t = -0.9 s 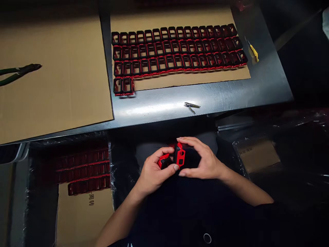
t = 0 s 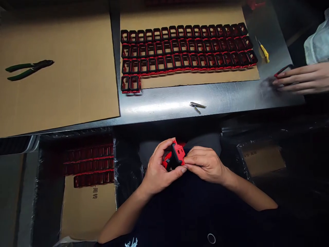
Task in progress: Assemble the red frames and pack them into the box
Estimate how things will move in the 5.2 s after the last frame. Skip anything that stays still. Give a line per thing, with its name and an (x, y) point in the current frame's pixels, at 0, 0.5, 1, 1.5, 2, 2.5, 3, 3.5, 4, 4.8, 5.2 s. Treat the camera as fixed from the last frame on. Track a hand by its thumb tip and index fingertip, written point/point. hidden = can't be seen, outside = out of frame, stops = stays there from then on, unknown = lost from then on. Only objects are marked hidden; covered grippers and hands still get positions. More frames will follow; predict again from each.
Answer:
red and black plastic frame: (168, 162) (168, 162) (169, 167) (168, 159) (171, 155) (169, 161) (169, 163) (168, 164) (168, 163) (168, 159) (168, 159)
left hand: (184, 166)/(174, 141) (184, 167)/(163, 148) (184, 169)/(163, 157) (183, 166)/(163, 135) (181, 158)/(181, 139) (184, 167)/(174, 139) (183, 165)/(173, 144) (184, 171)/(171, 143) (184, 170)/(171, 141) (183, 168)/(169, 140) (183, 167)/(169, 139)
right hand: (183, 165)/(179, 167) (179, 168)/(179, 151) (183, 160)/(177, 152) (182, 154)/(176, 153) (179, 153)/(183, 150) (184, 161)/(178, 155) (183, 159)/(176, 158) (181, 161)/(177, 157) (180, 160)/(180, 154) (180, 168)/(177, 154) (182, 168)/(176, 153)

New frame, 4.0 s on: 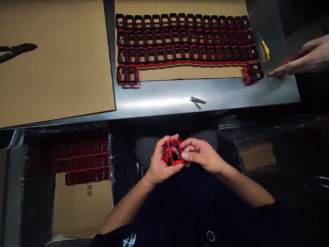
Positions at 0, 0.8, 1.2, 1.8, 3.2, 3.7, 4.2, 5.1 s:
red and black plastic frame: (175, 152) (175, 149) (175, 147) (176, 149) (180, 147) (181, 146) (179, 147) (181, 153)
red and black plastic frame: (167, 158) (167, 155) (167, 154) (168, 156) (168, 155) (171, 155) (170, 156) (173, 155)
left hand: (183, 166)/(170, 137) (182, 164)/(168, 136) (183, 163)/(168, 135) (185, 163)/(171, 135) (181, 158)/(173, 134) (188, 159)/(174, 130) (184, 159)/(173, 131) (185, 160)/(175, 134)
right hand: (180, 156)/(179, 149) (180, 163)/(176, 150) (182, 164)/(175, 149) (183, 163)/(175, 149) (187, 161)/(186, 153) (192, 153)/(181, 154) (188, 156)/(176, 153) (182, 154)/(183, 151)

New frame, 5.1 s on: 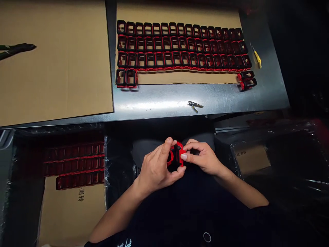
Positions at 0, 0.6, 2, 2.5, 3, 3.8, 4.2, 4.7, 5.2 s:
red and black plastic frame: (178, 156) (191, 158) (53, 187) (51, 184) stops
red and black plastic frame: (170, 158) hidden hidden (138, 151) (175, 148) (178, 151) (174, 151) (175, 153) (178, 156)
left hand: (182, 163)/(172, 137) (187, 168)/(186, 158) (55, 178)/(51, 182) (125, 138)/(133, 137) (170, 142)/(173, 134) (174, 160)/(176, 134) (181, 164)/(171, 136) (179, 163)/(157, 141) (178, 162)/(155, 159)
right hand: (179, 157)/(180, 154) (195, 161)/(190, 160) (164, 149)/(167, 146) (152, 171)/(152, 155) (174, 164)/(174, 149) (182, 156)/(180, 159) (179, 163)/(176, 164) (176, 163)/(175, 147) (178, 161)/(173, 151)

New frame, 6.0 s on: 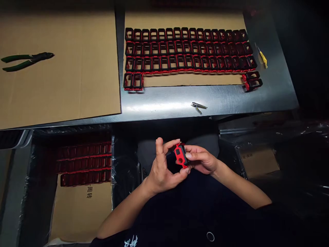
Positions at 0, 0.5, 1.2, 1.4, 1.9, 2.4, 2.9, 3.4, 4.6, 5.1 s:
red and black plastic frame: (181, 155) (182, 157) (176, 160) (177, 161) (179, 164) (179, 163) (175, 157) (169, 158) (54, 186) (54, 181)
left hand: (186, 166)/(159, 137) (185, 166)/(163, 142) (184, 169)/(172, 147) (185, 166)/(175, 149) (184, 168)/(179, 153) (186, 169)/(178, 150) (183, 171)/(169, 142) (180, 171)/(168, 143) (54, 184)/(49, 189) unknown
right hand: (186, 155)/(178, 156) (185, 156)/(177, 155) (181, 161)/(177, 158) (181, 160)/(177, 159) (182, 162)/(177, 164) (179, 161)/(177, 162) (184, 152)/(179, 152) (181, 171)/(173, 153) (183, 148)/(182, 143) (207, 127)/(208, 125)

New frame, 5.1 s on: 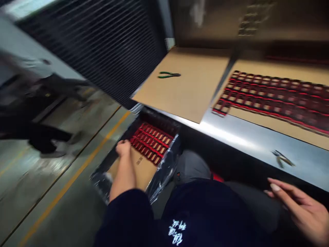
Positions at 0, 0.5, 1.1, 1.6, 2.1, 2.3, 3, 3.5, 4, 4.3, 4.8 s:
red and black plastic frame: (225, 110) (225, 110) (226, 115) (257, 190) (250, 191) (247, 191) (244, 190) (242, 185) (241, 182) (241, 184) (244, 184)
red and black plastic frame: (218, 108) (218, 108) (230, 140) (247, 184) (233, 185) (232, 185) (228, 184) (222, 179) (227, 183) (230, 184) (231, 187)
right hand: (283, 183)/(281, 180) outside outside (239, 196)/(253, 167) (233, 202)/(245, 170) (231, 203)/(242, 170) (271, 196)/(253, 185) (252, 198)/(243, 195) (240, 197)/(235, 192) (239, 196)/(234, 194) (244, 194)/(242, 177)

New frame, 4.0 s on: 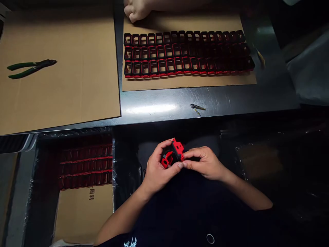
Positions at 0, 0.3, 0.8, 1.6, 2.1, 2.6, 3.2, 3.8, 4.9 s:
red and black plastic frame: (177, 151) (177, 153) (176, 154) (179, 153) (181, 161) (181, 156) (174, 159) (173, 158) (172, 154)
red and black plastic frame: (167, 161) (167, 161) (168, 163) (168, 163) (170, 165) (170, 160) (170, 167) (165, 163) (168, 170)
left hand: (182, 162)/(173, 143) (183, 164)/(171, 142) (180, 164)/(161, 144) (180, 167)/(159, 145) (187, 174)/(163, 149) (185, 166)/(176, 141) (172, 166)/(180, 147) (181, 171)/(166, 146) (163, 161)/(186, 149)
right hand: (180, 165)/(177, 162) (179, 164)/(177, 164) (178, 162)/(173, 148) (177, 163)/(176, 152) (184, 157)/(177, 155) (183, 155)/(179, 152) (178, 160)/(173, 162) (180, 164)/(172, 155) (184, 159)/(180, 150)

